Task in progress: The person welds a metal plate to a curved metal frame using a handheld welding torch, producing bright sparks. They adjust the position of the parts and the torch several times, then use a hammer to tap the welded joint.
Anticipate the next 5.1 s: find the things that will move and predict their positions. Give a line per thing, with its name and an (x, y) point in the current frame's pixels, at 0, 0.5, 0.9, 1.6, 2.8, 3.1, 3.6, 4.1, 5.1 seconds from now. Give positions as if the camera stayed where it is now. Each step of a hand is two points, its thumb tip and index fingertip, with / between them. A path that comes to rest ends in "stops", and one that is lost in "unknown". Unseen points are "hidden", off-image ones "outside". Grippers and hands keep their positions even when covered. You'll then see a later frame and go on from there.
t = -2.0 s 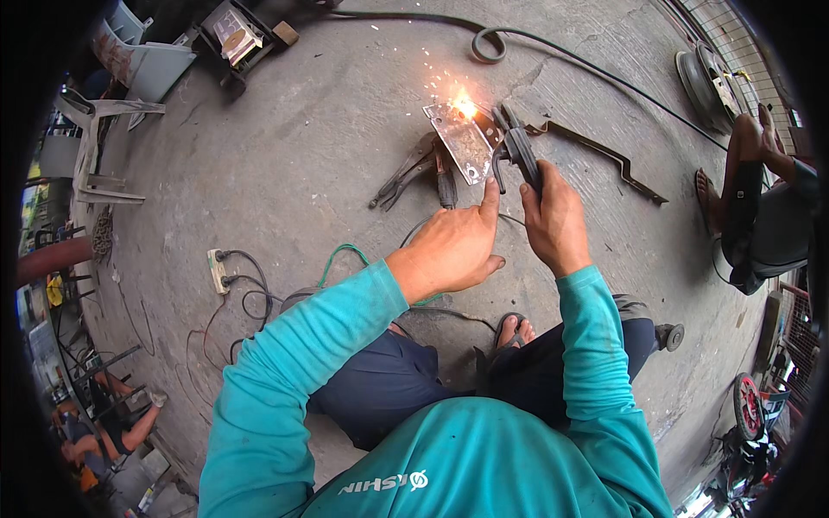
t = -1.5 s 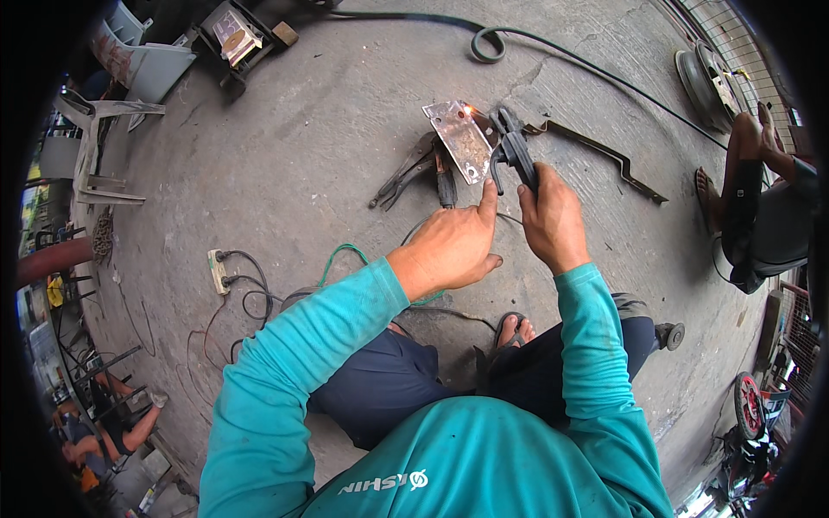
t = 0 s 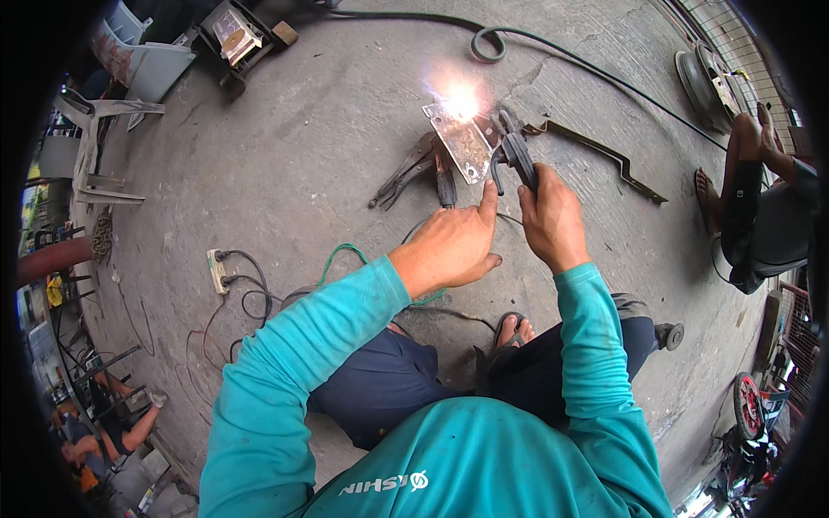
black welding electrode holder: (516, 149) (515, 145) (519, 142) (515, 146) (523, 150) (530, 146) (552, 143) (548, 144) (573, 122)
left hand: (488, 259)/(483, 182) (486, 254)/(481, 179) (489, 254)/(482, 177) (486, 254)/(480, 180) (493, 257)/(488, 179) (493, 259)/(493, 179) (493, 247)/(493, 179) (500, 259)/(504, 203) (417, 378)/(413, 365)
right hand: (523, 188)/(534, 169) (523, 184)/(534, 166) (525, 181)/(535, 162) (522, 184)/(532, 166) (527, 189)/(539, 173) (528, 184)/(546, 168) (541, 176)/(550, 173) (542, 173)/(545, 167) (577, 118)/(560, 123)

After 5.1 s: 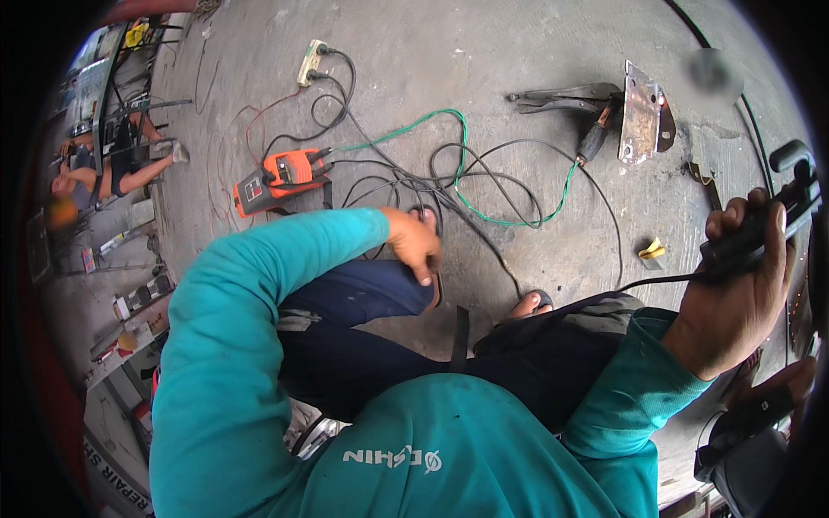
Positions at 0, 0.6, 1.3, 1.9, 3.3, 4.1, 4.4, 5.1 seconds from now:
black welding electrode holder: (775, 218) (804, 304) (791, 251) (773, 273) (713, 191) (719, 204) (718, 206) (692, 190)
left hand: (427, 281)/(433, 265) (404, 241)/(399, 228) (422, 225)/(415, 217) (350, 205)/(348, 196) (641, 249)/(673, 172) (635, 285)/(667, 193) (635, 265)/(659, 199) (623, 242)/(648, 179)
right hand: (782, 220)/(764, 204) (778, 301)/(779, 278) (745, 303)/(782, 255) (727, 314)/(765, 285) (684, 221)/(712, 214) (688, 238)/(720, 226) (691, 236)/(715, 228) (674, 223)/(697, 214)

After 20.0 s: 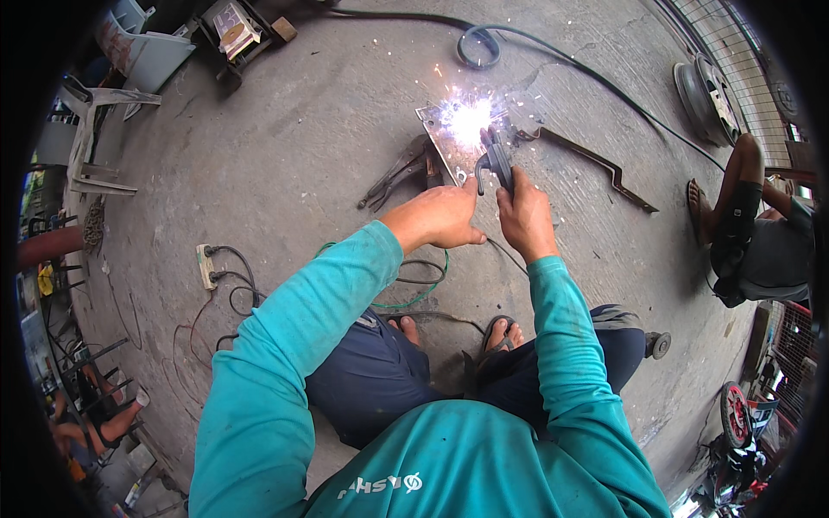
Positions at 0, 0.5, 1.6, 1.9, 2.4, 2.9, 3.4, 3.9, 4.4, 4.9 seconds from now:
black welding electrode holder: (499, 158) (497, 158) (497, 159) (497, 159) (510, 147) (667, 190) (620, 150) (577, 131) (559, 122) (570, 127)
left hand: (479, 239)/(465, 180) (477, 239)/(464, 179) (476, 239)/(462, 182) (478, 239)/(463, 180) (476, 244)/(466, 215) (535, 373)/(545, 368) (552, 328)/(558, 318) (436, 272)/(441, 262) (421, 359)/(412, 364) (410, 299)/(392, 287)
right hand: (500, 190)/(513, 171) (500, 192)/(510, 171) (499, 193)/(510, 171) (499, 193)/(510, 172) (513, 179)/(525, 158) (665, 211)/(657, 212) (618, 168)/(621, 178) (582, 161)/(593, 162) (567, 154)/(572, 151) (581, 164)/(583, 152)

